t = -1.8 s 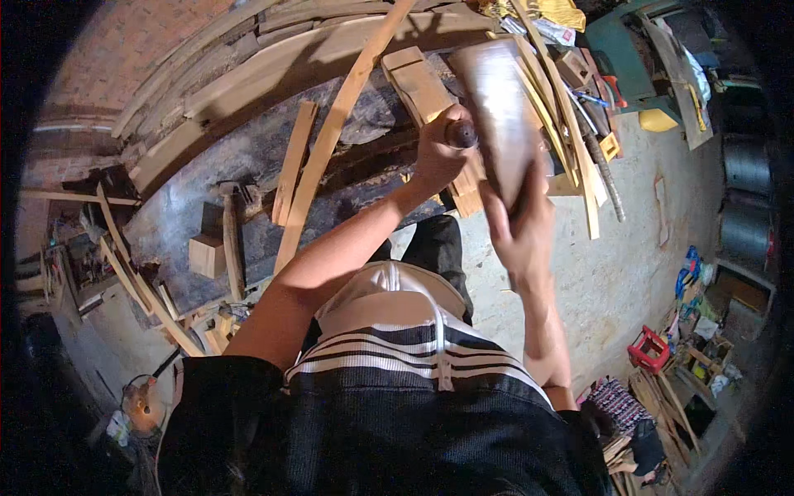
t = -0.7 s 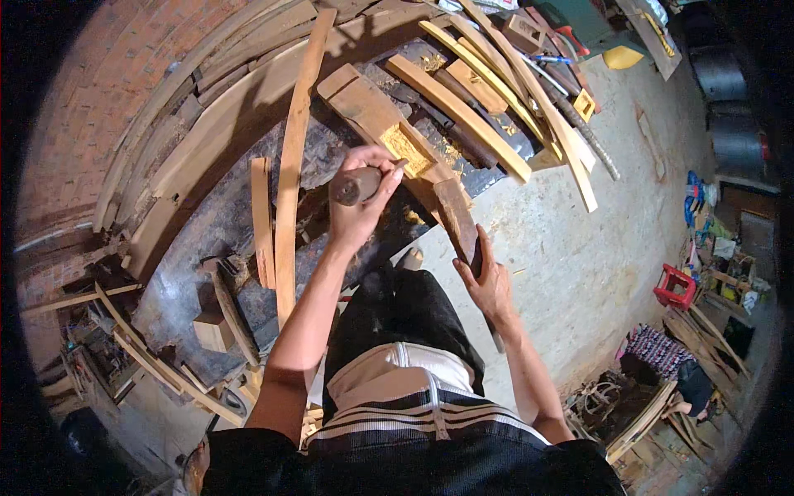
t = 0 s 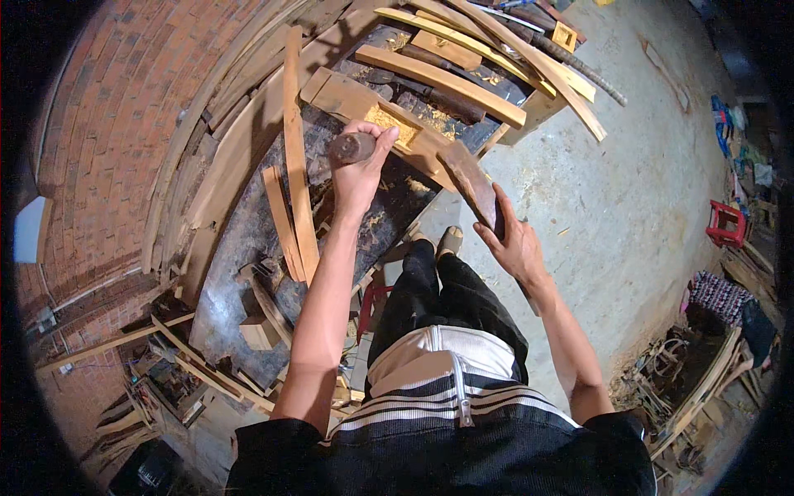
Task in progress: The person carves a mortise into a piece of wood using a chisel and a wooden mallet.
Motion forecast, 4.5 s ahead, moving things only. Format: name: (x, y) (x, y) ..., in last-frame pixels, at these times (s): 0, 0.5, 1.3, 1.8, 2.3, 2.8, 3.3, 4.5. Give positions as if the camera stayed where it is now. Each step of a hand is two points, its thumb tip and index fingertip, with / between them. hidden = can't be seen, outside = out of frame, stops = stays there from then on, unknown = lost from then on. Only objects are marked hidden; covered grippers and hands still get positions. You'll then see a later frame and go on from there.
wooden-handled chisel: (357, 146) (404, 158) (321, 117) (365, 119) (377, 139) (308, 129) (383, 124) (398, 118)
dark wooden mallet: (484, 205) (437, 165) (483, 176) (440, 119) (400, 138) (467, 160) (457, 100) (429, 128)
left hand: (392, 132)/(381, 140) (419, 163)/(419, 151) (349, 104)/(337, 110) (395, 109)/(380, 119) (385, 132)/(383, 127) (332, 107)/(329, 119) (406, 114)/(396, 121) (425, 111)/(420, 106)
right hand: (478, 227)/(500, 184) (454, 217)/(470, 136) (470, 207)/(500, 152) (419, 188)/(467, 101) (408, 178)/(422, 101) (454, 188)/(482, 133) (429, 183)/(477, 100) (440, 176)/(466, 96)

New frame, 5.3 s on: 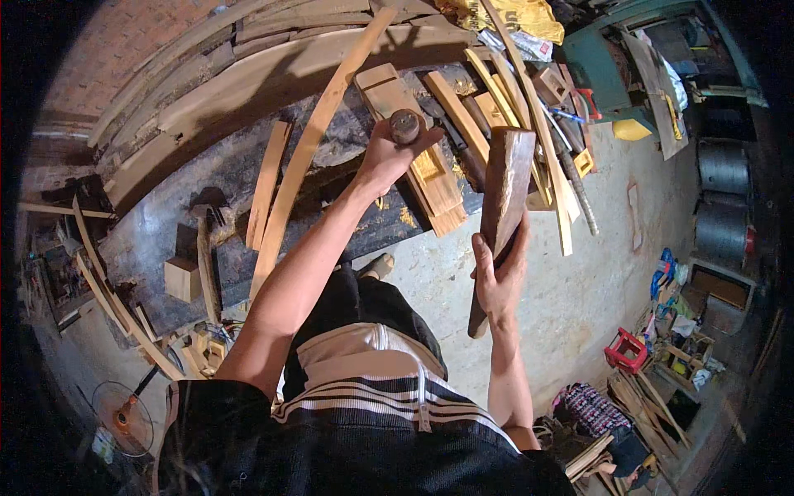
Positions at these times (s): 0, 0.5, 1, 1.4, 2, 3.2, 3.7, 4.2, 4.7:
wooden-handled chisel: (406, 129) (453, 187) (367, 185) (358, 155) (424, 163) (412, 143) (442, 180) (384, 108) (413, 132)
dark wooden mallet: (501, 213) (514, 210) (487, 224) (489, 230) (468, 174) (502, 200) (470, 193) (497, 220) (501, 204)
left hand: (430, 135)/(428, 137) (474, 185)/(458, 183) (402, 176)/(391, 170) (387, 140)/(380, 145) (443, 157)/(430, 159) (441, 145)/(428, 145) (451, 194)/(451, 178) (422, 112)/(405, 116) (442, 137)/(425, 138)
right hand: (478, 238)/(520, 205) (481, 243)/(534, 204) (466, 248)/(508, 210) (469, 250)/(508, 215) (452, 221)/(502, 164) (469, 235)/(523, 196) (453, 235)/(496, 184) (474, 242)/(513, 208) (471, 237)/(519, 198)

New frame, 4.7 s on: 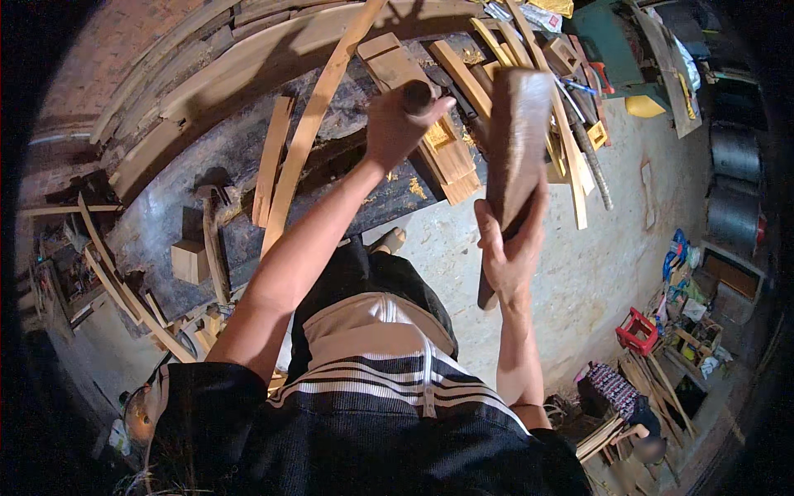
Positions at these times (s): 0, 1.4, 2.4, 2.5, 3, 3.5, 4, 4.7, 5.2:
wooden-handled chisel: (417, 99) (401, 104) (370, 86) (373, 89) (442, 129) (444, 140) (376, 85) (441, 172) (408, 149)
dark wooden mallet: (512, 171) (501, 194) (506, 191) (505, 196) (534, 176) (485, 165) (501, 211) (476, 188) (489, 203)
left hand: (448, 104)/(430, 106) (427, 94)/(416, 103) (408, 77)/(396, 84) (414, 82)/(403, 88) (470, 129)/(453, 124) (447, 144)/(451, 134) (413, 76)/(402, 82) (456, 172)/(455, 158) (434, 142)/(425, 143)
right hand: (482, 206)/(531, 165) (476, 218)/(520, 180) (485, 207)/(524, 172) (485, 211)/(524, 179) (480, 218)/(545, 170) (470, 200)/(517, 145) (483, 230)/(523, 194) (464, 226)/(509, 173) (469, 234)/(511, 193)

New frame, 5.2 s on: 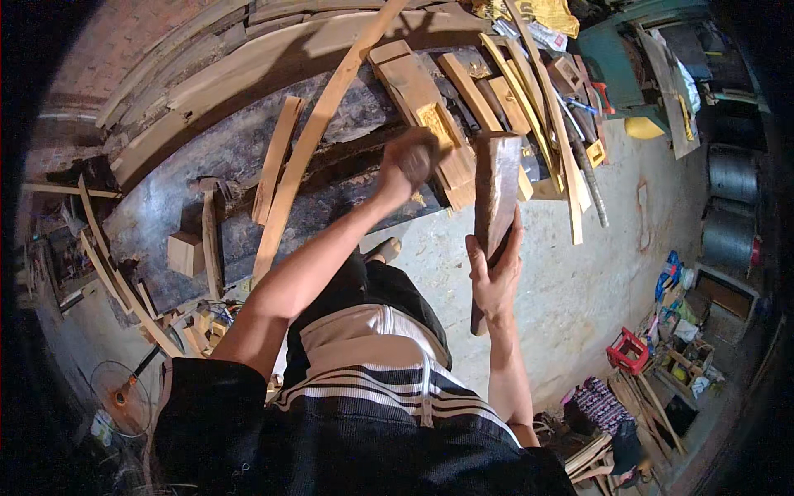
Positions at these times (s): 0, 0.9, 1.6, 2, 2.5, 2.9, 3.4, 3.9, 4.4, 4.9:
wooden-handled chisel: (417, 156) (443, 149) (400, 79) (431, 106) (474, 161) (411, 85) (427, 103) (459, 152) (414, 88) (441, 126)
dark wooden mallet: (493, 213) (542, 196) (510, 199) (500, 211) (521, 191) (508, 197) (505, 203) (500, 173) (515, 209) (529, 171)
left hand: (443, 152)/(435, 152) (464, 158)/(451, 149) (430, 82)/(429, 89) (458, 116)/(448, 118) (474, 173)/(486, 158) (446, 99)/(435, 103) (449, 113)/(442, 111) (453, 165)/(462, 152) (437, 101)/(432, 98) (456, 134)/(451, 128)
right hand: (471, 242)/(514, 204) (483, 232)/(545, 192) (489, 214)/(526, 184) (480, 231)/(519, 203) (478, 221)/(539, 180) (481, 222)/(521, 191) (478, 228)/(519, 199) (468, 211)/(521, 166) (492, 220)/(521, 202) (479, 208)/(536, 165)

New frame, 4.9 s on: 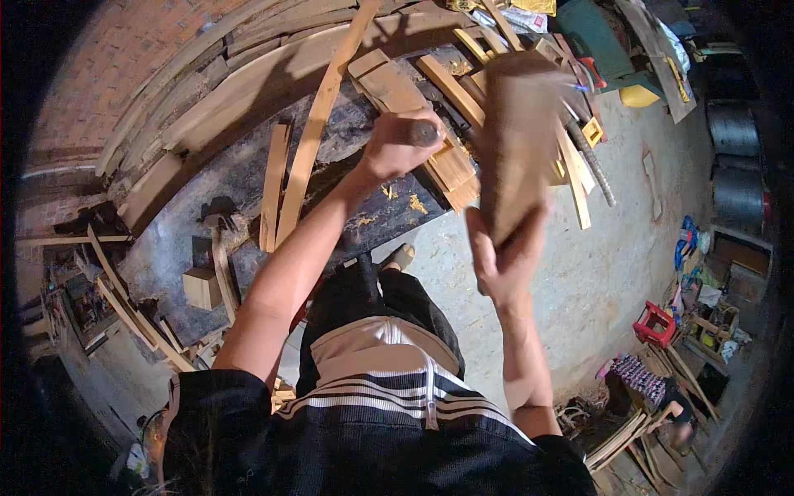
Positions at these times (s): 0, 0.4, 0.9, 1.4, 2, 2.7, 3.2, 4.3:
wooden-handled chisel: (422, 133) (421, 128) (403, 106) (433, 148) (392, 99) (425, 123) (375, 94) (361, 98)
dark wooden mallet: (514, 167) (477, 169) (499, 201) (470, 155) (497, 201) (468, 143) (498, 190) (501, 194)
left hand: (438, 139)/(432, 133) (430, 129)/(429, 122) (425, 113)/(421, 107) (432, 151)/(434, 137) (416, 103)/(409, 103) (439, 133)/(434, 127) (403, 98)/(399, 97) (390, 93)/(391, 94)
right hand: (468, 213)/(520, 160) (457, 203)/(496, 156) (480, 220)/(514, 190) (453, 198)/(499, 136) (478, 221)/(514, 187) (459, 195)/(510, 137) (477, 213)/(514, 175) (478, 217)/(517, 182)

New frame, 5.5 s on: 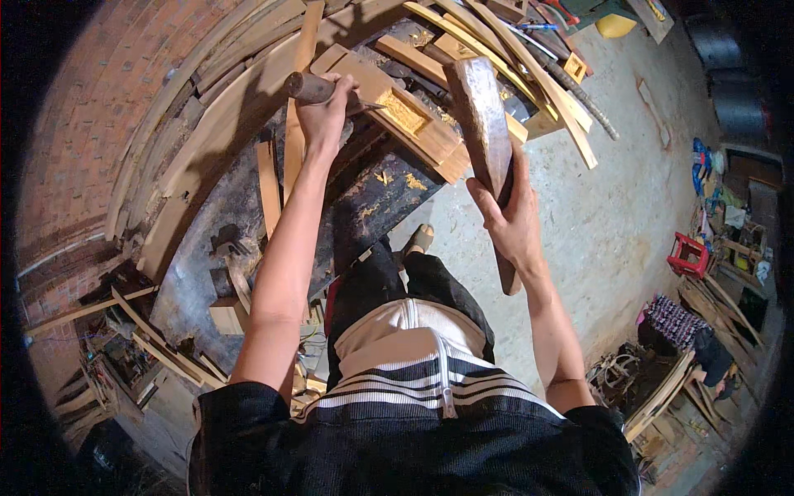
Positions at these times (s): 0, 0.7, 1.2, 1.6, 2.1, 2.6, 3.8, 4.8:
wooden-handled chisel: (329, 93) (418, 138) (353, 77) (420, 106) (352, 78) (384, 102) (432, 112) (413, 101)
dark wooden mallet: (490, 155) (454, 151) (497, 147) (545, 105) (505, 147) (524, 109) (528, 138) (553, 113)
left hand: (353, 79)/(353, 81) (437, 139)/(431, 125) (382, 74)/(376, 76) (432, 104)/(423, 103) (381, 71)/(377, 72) (406, 92)/(400, 91) (450, 114)/(441, 103) (438, 91)/(425, 103)
right hand: (472, 184)/(504, 137) (458, 192)/(484, 128) (476, 180)/(506, 138) (486, 169)/(532, 117) (484, 175)/(513, 137) (478, 171)/(524, 119) (481, 195)/(524, 153) (499, 172)/(543, 128)

